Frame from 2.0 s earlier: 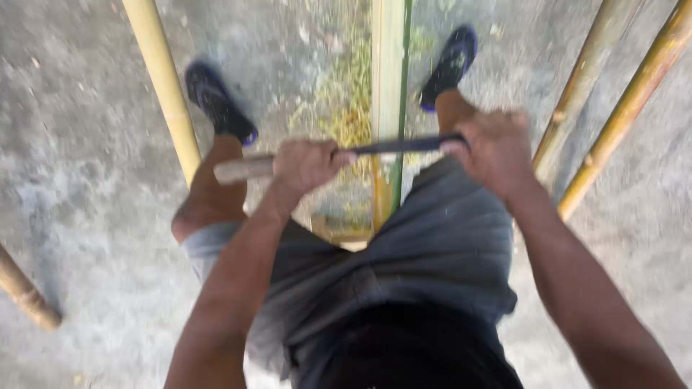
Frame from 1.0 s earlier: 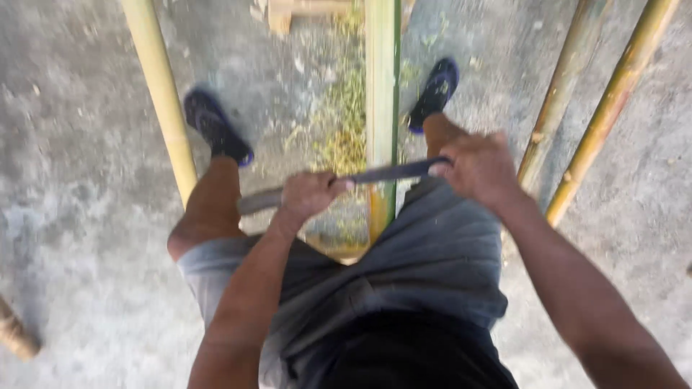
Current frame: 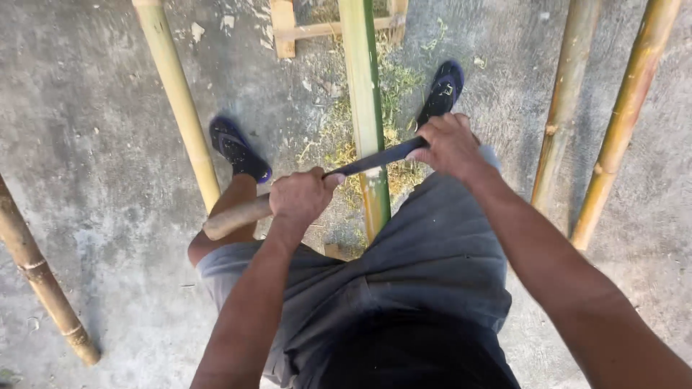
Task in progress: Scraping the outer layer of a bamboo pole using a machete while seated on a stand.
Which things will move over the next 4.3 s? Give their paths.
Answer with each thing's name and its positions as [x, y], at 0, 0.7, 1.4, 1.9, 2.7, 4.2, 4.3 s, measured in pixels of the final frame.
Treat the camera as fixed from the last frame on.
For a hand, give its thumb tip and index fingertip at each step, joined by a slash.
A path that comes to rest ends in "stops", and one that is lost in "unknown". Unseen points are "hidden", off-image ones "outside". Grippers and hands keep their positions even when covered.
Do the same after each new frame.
machete with wooden handle: [357, 166] [355, 203] [415, 297] [462, 386] [436, 220] [353, 38] [353, 34]
left hand: [341, 160]/[318, 168] [344, 220]/[323, 224] [367, 380]/[353, 356] outside [384, 337]/[361, 308] [270, 44]/[261, 36] [273, 47]/[261, 35]
right hand: [411, 142]/[422, 129] [418, 198]/[425, 183] [567, 345]/[691, 320] [569, 385]/[548, 360] [467, 249]/[459, 255] [459, 1]/[459, 1] [458, 22]/[454, 10]

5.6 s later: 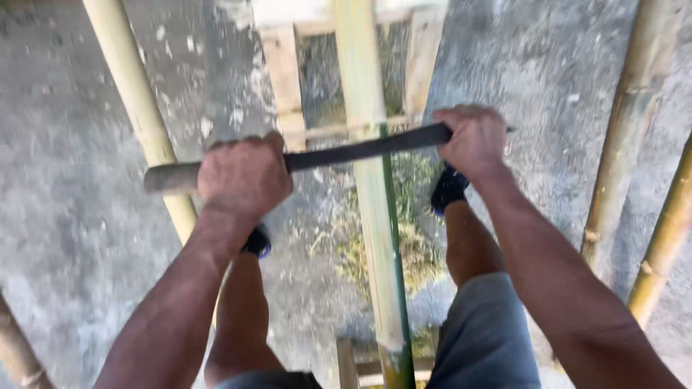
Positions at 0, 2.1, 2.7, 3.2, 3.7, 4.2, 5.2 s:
machete with wooden handle: [341, 153] [363, 160] [358, 143] [368, 137] [382, 140] [379, 132] [375, 88]
left hand: [270, 122]/[264, 127] [288, 132]/[275, 134] [292, 158]/[282, 151] [293, 147]/[287, 150] [294, 115]/[288, 111] [299, 140]/[295, 133] [297, 109]/[286, 104]
right hand: [446, 111]/[438, 97] [462, 98]/[460, 93] [469, 120]/[462, 105] [476, 92]/[474, 94] [492, 75]/[491, 69] [482, 83]/[483, 82] [478, 72]/[484, 73]

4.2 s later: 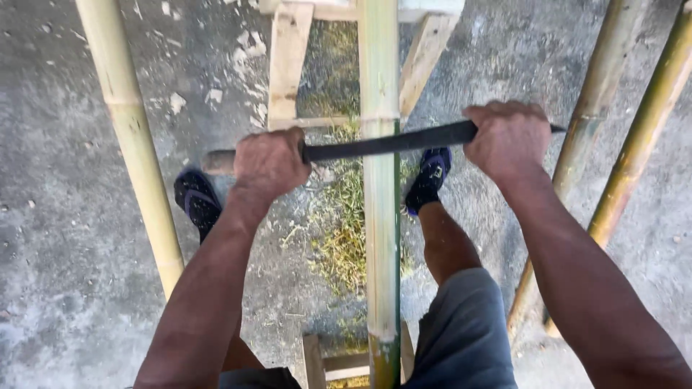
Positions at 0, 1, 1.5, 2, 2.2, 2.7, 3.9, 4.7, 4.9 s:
machete with wooden handle: [378, 145] [377, 103] [366, 133] [355, 147] [366, 136] [379, 148] [359, 102] [372, 126] [371, 129]
left hand: [300, 147]/[294, 140] [300, 117]/[288, 110] [301, 138]/[287, 130] [306, 144]/[288, 156] [303, 149]/[288, 143] [297, 157]/[293, 152] [323, 136]/[287, 145] [324, 139]/[301, 138] [326, 146]/[295, 154]
right hand: [474, 107]/[474, 106] [470, 97]/[475, 99] [458, 131]/[459, 125] [444, 122]/[443, 115] [450, 98]/[446, 94] [457, 114]/[468, 109] [439, 99]/[452, 91] [443, 112]/[452, 88] [442, 113]/[450, 97]

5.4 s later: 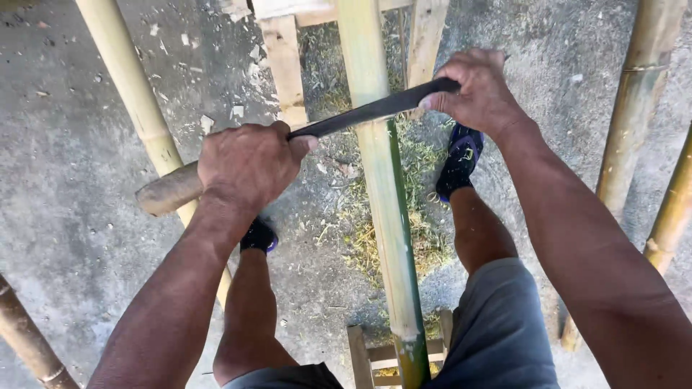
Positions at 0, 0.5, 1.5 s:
machete with wooden handle: [346, 119] [345, 136] [348, 87]
left hand: [310, 134]/[270, 158] [310, 151]/[273, 172] [313, 133]/[285, 143]
right hand: [425, 102]/[430, 88] [426, 129]/[437, 118] [440, 95]/[448, 75]

